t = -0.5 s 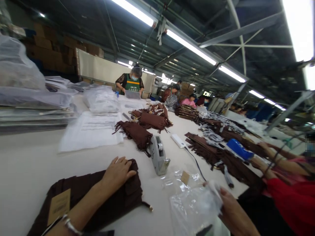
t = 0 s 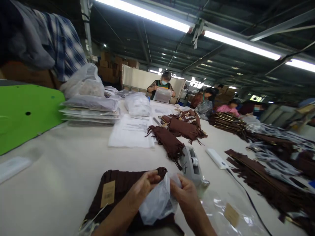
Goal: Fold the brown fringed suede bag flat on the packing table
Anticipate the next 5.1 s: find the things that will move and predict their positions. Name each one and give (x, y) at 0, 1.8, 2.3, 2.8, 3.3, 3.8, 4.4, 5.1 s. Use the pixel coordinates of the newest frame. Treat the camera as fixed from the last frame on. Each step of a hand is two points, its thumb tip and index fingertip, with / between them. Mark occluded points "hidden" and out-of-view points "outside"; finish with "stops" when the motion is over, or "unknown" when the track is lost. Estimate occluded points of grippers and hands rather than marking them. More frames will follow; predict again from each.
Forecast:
small translucent plastic bag: (158, 201) (142, 203) (143, 197) hidden hidden hidden hidden hidden
bundle of brown fringed suede pieces: (167, 142) (167, 142) (167, 142) (167, 142) (178, 134) (176, 137) stops
left hand: (149, 186)/(157, 174) (134, 192)/(134, 193) unknown

